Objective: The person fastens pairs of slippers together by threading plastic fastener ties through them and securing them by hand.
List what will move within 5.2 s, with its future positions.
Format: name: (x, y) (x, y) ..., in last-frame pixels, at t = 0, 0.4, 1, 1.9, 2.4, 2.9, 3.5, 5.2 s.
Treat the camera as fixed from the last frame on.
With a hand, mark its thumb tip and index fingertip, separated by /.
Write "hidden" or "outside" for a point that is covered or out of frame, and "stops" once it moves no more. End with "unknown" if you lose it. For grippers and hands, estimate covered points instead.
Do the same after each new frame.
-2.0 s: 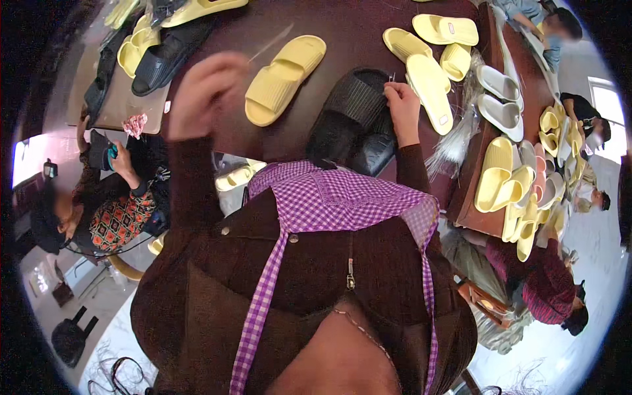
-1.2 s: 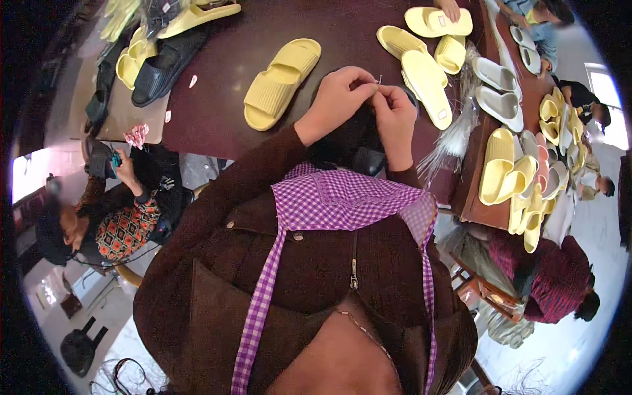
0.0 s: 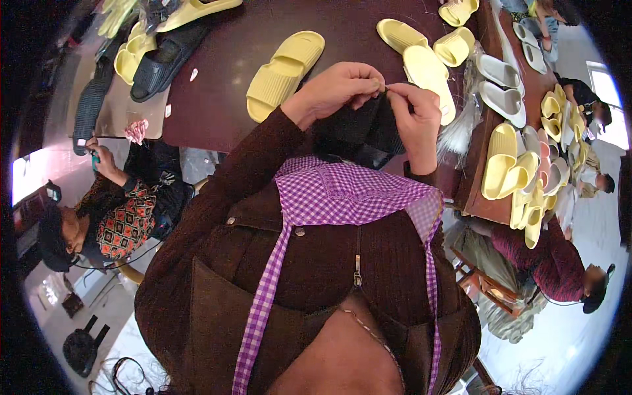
black ribbed slipper: (344, 128) (343, 127) (336, 107) (447, 93) (450, 86) (564, 131) (564, 131) hidden
black ribbed slipper: (380, 136) (380, 137) (379, 119) (489, 90) (484, 70) (561, 146) (561, 146) hidden
yellow ribbed slipper: (283, 75) (283, 75) (283, 75) (289, 72) (284, 69) (296, 68) (295, 71) (306, 76)
pale yellow slipper: (430, 79) (430, 79) (430, 79) (430, 79) (430, 79) (430, 79) (435, 85) (546, 163)
yellow ribbed slipper: (401, 35) (401, 35) (401, 35) (401, 35) (401, 35) (401, 35) (433, 49) (552, 132)
clear plastic fastener tie: (384, 88) (383, 89) (371, 74) hidden hidden hidden hidden hidden
left hand: (380, 84)/(385, 89) (379, 85)/(382, 90) (332, 82)/(333, 62) (273, 85)/(273, 76) (294, 84)/(295, 75) (270, 77)/(270, 68) (270, 81)/(267, 73) (308, 99)/(297, 92)
right hand: (393, 95)/(393, 88) (391, 94)/(390, 88) (375, 126)/(382, 119) (472, 111)/(478, 123) (482, 89)/(490, 95) (508, 95)/(515, 93) (404, 80)/(413, 65) (529, 137)/(539, 126)

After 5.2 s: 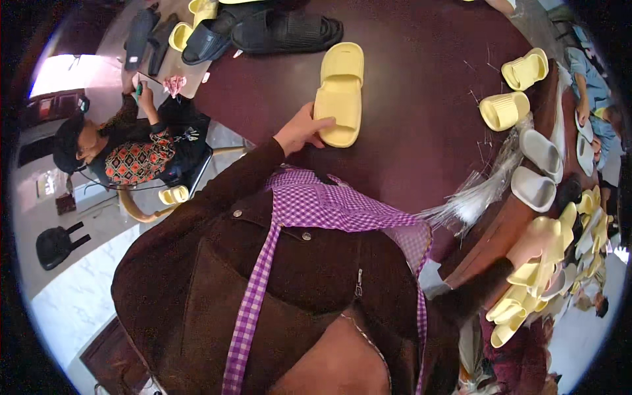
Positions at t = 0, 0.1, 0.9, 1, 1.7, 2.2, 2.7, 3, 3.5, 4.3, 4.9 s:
yellow ribbed slipper: (341, 95) (341, 100) (357, 99) (345, 83) (370, 120) stops
yellow ribbed slipper: hidden hidden (377, 170) (392, 172) (402, 146) stops
left hand: (334, 119)/(329, 106) (341, 129)/(340, 119) (335, 67)/(341, 73) (325, 56)/(331, 60) (348, 72)/(351, 71) (313, 103)/(318, 102) (333, 121)/(338, 120) (330, 121)/(335, 120) (339, 125)/(343, 125) (341, 138)/(345, 139) (343, 140)/(345, 142)
right hand: (540, 225)/(554, 219) (475, 183)/(480, 172) (386, 190)/(389, 178) (405, 207)/(411, 195) (469, 140)/(479, 133) (431, 223)/(433, 224) (451, 192)/(451, 195) (453, 189)/(453, 196) (422, 200)/(417, 201) (445, 187)/(447, 195) (453, 177)/(453, 187)

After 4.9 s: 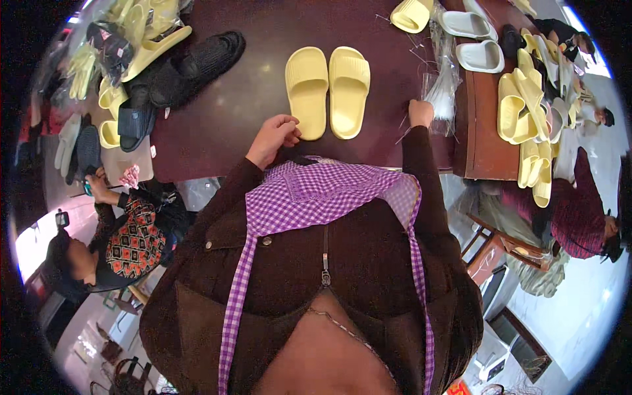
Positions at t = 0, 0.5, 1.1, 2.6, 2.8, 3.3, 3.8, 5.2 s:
yellow ribbed slipper: (307, 93) (307, 93) (307, 93) (307, 93) (307, 93) (307, 87) (303, 85) (296, 118)
yellow ribbed slipper: (349, 92) (349, 92) (349, 92) (349, 92) (349, 92) (349, 92) (349, 92) (338, 115)
clear plastic fastener tie: hidden (405, 134) (355, 135) (369, 55) (373, 50) (349, 49) (309, 51) (321, 62)
small black strip tag: hidden hidden hidden (319, 137) (319, 136) hidden hidden (304, 147)
left hand: (294, 123)/(297, 124) (323, 118)/(326, 114) (303, 112)/(311, 113) (348, 111)/(355, 117) (347, 114)/(350, 117) (317, 93)/(322, 95) (319, 85)/(323, 89) (308, 66)/(312, 65)
right hand: (410, 99)/(415, 108) (376, 144)/(376, 145) (379, 140)/(379, 136) (367, 54)/(372, 56) (369, 52)/(372, 53) (350, 48)/(351, 46) (309, 50)/(310, 48) (325, 69)/(322, 63)

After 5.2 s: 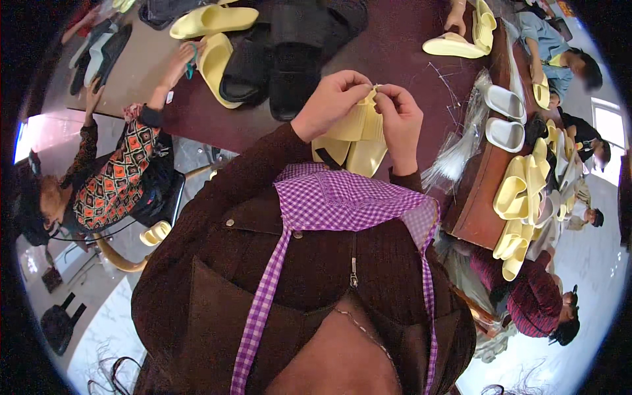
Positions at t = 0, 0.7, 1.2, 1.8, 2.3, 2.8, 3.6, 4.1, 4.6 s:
yellow ribbed slipper: (338, 130) (338, 134) (339, 140) (335, 142) (333, 118) (337, 114) (534, 140) stops
yellow ribbed slipper: (369, 141) (370, 144) (369, 148) (369, 147) (374, 132) (377, 121) (548, 147) stops
black ribbed slipper: (294, 67) (294, 67) (294, 67) (294, 67) (294, 67) (298, 68) (314, 70) (337, 125) (354, 119)
black ribbed slipper: hidden hidden hidden hidden hidden hidden (343, 18) (385, 104) (397, 133)
clear plastic fastener tie: (375, 86) (374, 89) (373, 94) (379, 95) (367, 78) (384, 75) hidden hidden hidden
left hand: (368, 87)/(370, 87) (365, 89)/(369, 93) (366, 91)/(369, 95) (372, 98)/(374, 104) (303, 75)/(302, 64) (286, 100)/(274, 88) (303, 114)/(290, 81) (298, 121)/(312, 99) (314, 110)/(318, 99)
right hand: (381, 96)/(380, 89) (381, 100)/(379, 93) (379, 103)/(378, 98) (382, 103)/(380, 96) (406, 101)/(410, 96) (358, 113)/(368, 114) (467, 124)/(470, 118) (416, 114)/(411, 113) (416, 141)/(408, 138)

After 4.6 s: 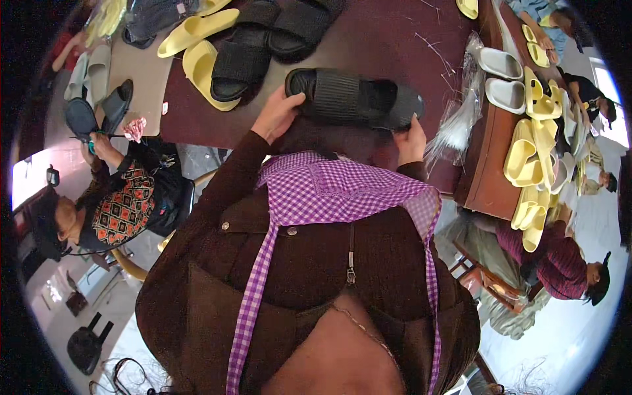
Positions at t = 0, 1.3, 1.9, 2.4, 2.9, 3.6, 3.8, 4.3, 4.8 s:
black ribbed slipper: (344, 97) (333, 75) (333, 75) (333, 75) (333, 75) (333, 75) (333, 75) (333, 75) (332, 69)
black ribbed slipper: (393, 107) (375, 99) stops
clear plastic fastener tie: hidden (449, 94) (442, 102) (355, 110) (369, 107) (350, 139) (367, 107) (402, 70) (404, 58)
left hand: (302, 94)/(306, 84) (298, 83)/(298, 70) (341, 92)/(342, 86) (338, 92)/(344, 96) (315, 120)/(316, 128) (323, 125)/(323, 132) (338, 106)/(337, 113) (346, 88)/(346, 95) (348, 82)/(346, 91)
right hand: (415, 114)/(407, 111) (447, 100)/(450, 100) (433, 113)/(435, 105) (366, 132)/(365, 120) (350, 154)/(346, 143) (351, 155)/(350, 149) (369, 122)/(369, 118) (400, 97)/(401, 93) (400, 61)/(404, 63)

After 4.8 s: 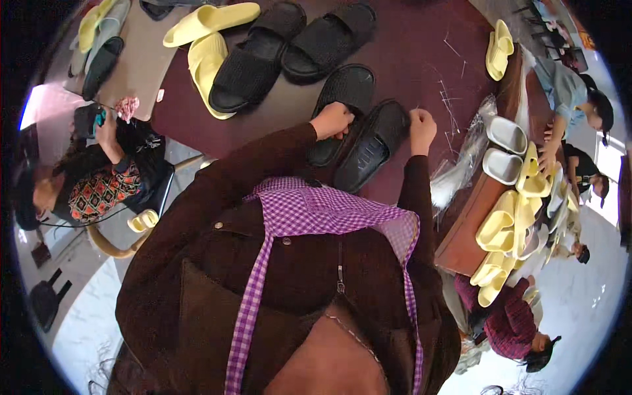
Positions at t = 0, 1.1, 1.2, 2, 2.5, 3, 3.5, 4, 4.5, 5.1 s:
black ribbed slipper: (341, 104) (329, 140) (328, 142) (318, 161) (317, 165) (321, 163) (313, 160) (292, 145) stops
black ribbed slipper: (373, 145) (362, 157) (361, 159) (347, 176) (346, 179) (352, 178) (356, 172) (338, 166) stops
clear plastic fastener tie: (416, 109) (379, 93) (379, 94) (369, 111) (366, 114) (371, 115) (383, 110) (352, 97) stops
left hand: (352, 118)/(347, 126) (373, 98)/(374, 97) (372, 99)/(374, 98) (365, 108)/(368, 109) (362, 109)/(365, 109) (368, 112)/(370, 113) (368, 117)/(371, 102) (230, 217)/(289, 15) unknown
right hand: (410, 108)/(414, 110) (387, 94)/(385, 89) (388, 96)/(387, 90) (374, 120)/(375, 115) (371, 124)/(374, 119) (376, 124)/(378, 119) (394, 114)/(394, 109) (437, 141)/(430, 117) unknown

